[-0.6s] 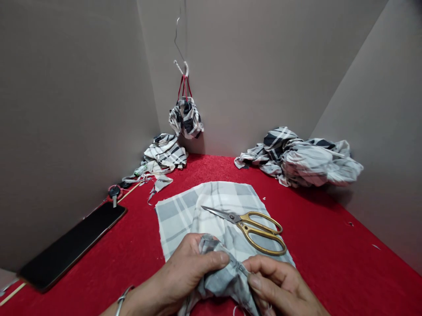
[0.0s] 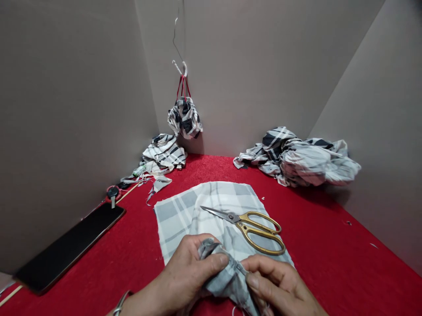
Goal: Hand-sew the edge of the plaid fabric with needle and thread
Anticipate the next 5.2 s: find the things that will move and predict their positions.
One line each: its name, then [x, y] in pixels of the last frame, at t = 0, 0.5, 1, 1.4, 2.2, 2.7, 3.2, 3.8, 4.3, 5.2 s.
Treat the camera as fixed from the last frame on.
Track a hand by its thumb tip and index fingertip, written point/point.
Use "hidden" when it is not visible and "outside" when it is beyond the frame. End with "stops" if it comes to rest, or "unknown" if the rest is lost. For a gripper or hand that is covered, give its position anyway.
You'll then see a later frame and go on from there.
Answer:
grey plaid fabric with stitched hem: [227, 281] [234, 283] [225, 281] [222, 282] [223, 294] [225, 281] [226, 281] [226, 280] [233, 286] [222, 282]
needle with white thread: [242, 268] [240, 266] [242, 267] [242, 270] [243, 279] [245, 267] [244, 266] [244, 266] [241, 267] [241, 268]
left hand: [228, 257]/[220, 267] [232, 265]/[232, 276] [232, 259]/[219, 271] [231, 257]/[222, 270] [235, 278]/[231, 280] [233, 257]/[223, 265] [231, 256]/[224, 267] [231, 253]/[225, 262] [227, 272]/[238, 276] [229, 253]/[219, 269]
right hand: [248, 271]/[235, 279] [246, 271]/[241, 284] [247, 271]/[237, 279] [248, 274]/[234, 281] [247, 280]/[245, 290] [250, 271]/[244, 282] [249, 270]/[238, 278] [249, 269]/[237, 275] [247, 271]/[240, 279] [247, 271]/[238, 283]

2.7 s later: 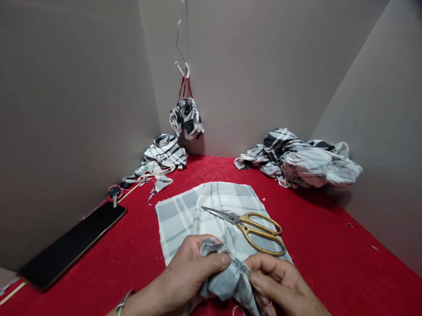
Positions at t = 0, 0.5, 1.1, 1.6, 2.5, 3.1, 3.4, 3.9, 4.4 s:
grey plaid fabric with stitched hem: [226, 281] [227, 281] [227, 280] [234, 286] [223, 282] [222, 282] [222, 283] [223, 286] [227, 292]
left hand: [234, 257]/[224, 265] [232, 256]/[225, 267] [232, 253]/[225, 262] [228, 272]/[239, 277] [230, 253]/[219, 269] [228, 259]/[223, 270] [230, 259]/[225, 271] [231, 264]/[223, 271] [242, 277]/[236, 278]
right hand: [251, 271]/[244, 282] [250, 270]/[239, 279] [250, 269]/[238, 276] [248, 272]/[240, 280] [247, 271]/[238, 283] [250, 276]/[242, 288] [251, 277]/[243, 288] [250, 279]/[244, 283] [252, 279]/[244, 269]

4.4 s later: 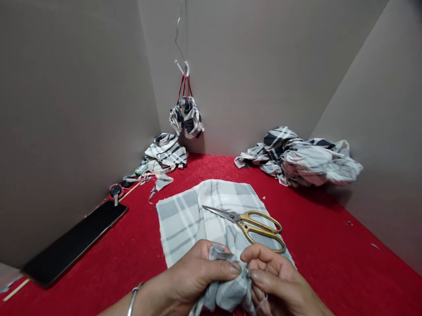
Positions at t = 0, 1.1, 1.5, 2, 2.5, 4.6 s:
grey plaid fabric with stitched hem: [228, 288] [219, 260] [226, 239] [231, 234] [229, 242] [226, 259]
needle with white thread: [247, 270] [225, 237] [207, 214] [207, 215] [210, 219] [245, 219]
left hand: [242, 273]/[236, 275] [219, 231]/[215, 234] [203, 211]/[200, 217] [202, 207]/[197, 217] [204, 212]/[201, 220] [229, 253]/[223, 255]
right hand: [252, 275]/[244, 266] [243, 243]/[236, 241] [260, 225]/[273, 240] [268, 212]/[269, 225] [280, 223]/[276, 225] [246, 212]/[246, 225]

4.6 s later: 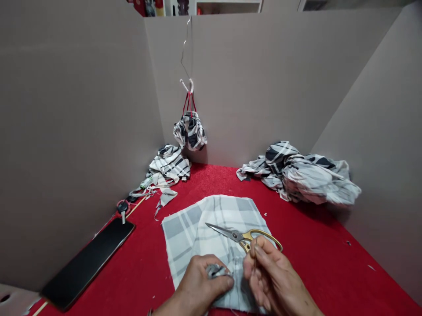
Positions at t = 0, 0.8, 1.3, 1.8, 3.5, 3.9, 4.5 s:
grey plaid fabric with stitched hem: [232, 286] [238, 285] [239, 280] [238, 278] [229, 277] [237, 291] [217, 287]
needle with white thread: [251, 248] [303, 207] [304, 208] [291, 213] hidden hidden [225, 268]
left hand: [235, 281]/[229, 280] [223, 270]/[218, 275] [222, 268]/[216, 274] [220, 267]/[216, 272] [224, 263]/[214, 246] [226, 281]/[219, 246] [220, 287]/[219, 240]
right hand: [251, 242]/[251, 254] [320, 195]/[330, 204] [319, 199]/[328, 205] [300, 199]/[302, 205] unknown

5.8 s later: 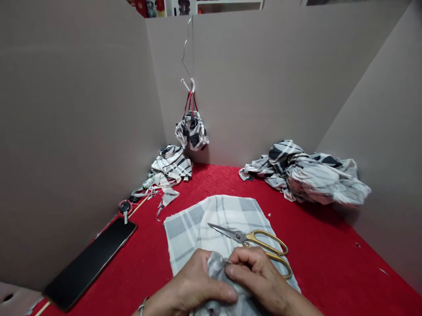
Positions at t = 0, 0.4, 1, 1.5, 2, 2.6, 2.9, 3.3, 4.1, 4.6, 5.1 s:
grey plaid fabric with stitched hem: [226, 285] [239, 288] [235, 285] [238, 284] [241, 285] [234, 279] [234, 282] [236, 288] [221, 277] [223, 275] [255, 301]
needle with white thread: [227, 262] [252, 255] [260, 279] [272, 276] [278, 278] [279, 284] [292, 228] [272, 233] [225, 246] [233, 253] [381, 300]
left hand: [239, 291]/[233, 277] [231, 261]/[230, 265] [232, 262]/[227, 260] [222, 246]/[217, 260] [216, 240]/[213, 249] [220, 247]/[219, 249] [225, 257]/[222, 253] [227, 267]/[225, 258] [219, 246]/[213, 254] [219, 245]/[213, 256] [237, 281]/[231, 290]
right hand: [228, 266]/[234, 277] [254, 258]/[251, 258] [261, 288]/[272, 296] [272, 294]/[288, 296] [276, 290]/[295, 299] [281, 296]/[295, 301] [295, 230]/[283, 224] unknown

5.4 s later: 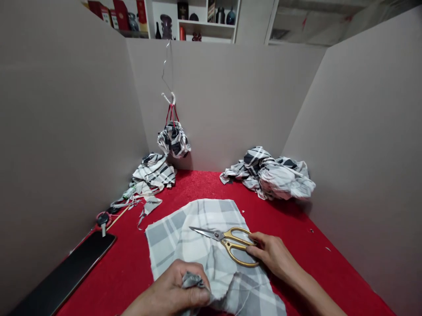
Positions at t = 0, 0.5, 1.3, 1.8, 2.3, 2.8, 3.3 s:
grey plaid fabric with stitched hem: [231, 290] [223, 284] [226, 269] [215, 228] [213, 233] stops
gold-handled scissors: [224, 238] [249, 272] [234, 221] [234, 221] [234, 221] [234, 221] [238, 227]
needle with white thread: [251, 246] [279, 288] [244, 230] [232, 198] [268, 210] [319, 228] [270, 260]
left hand: [210, 294]/[209, 298] [216, 304]/[214, 309] [220, 280]/[214, 291] [227, 244]/[220, 257] [225, 245]/[217, 258] [226, 250]/[218, 264] [226, 252]/[218, 264]
right hand: [251, 247]/[248, 242] [277, 287]/[281, 291] [242, 232]/[245, 232] [233, 194]/[235, 198] unknown

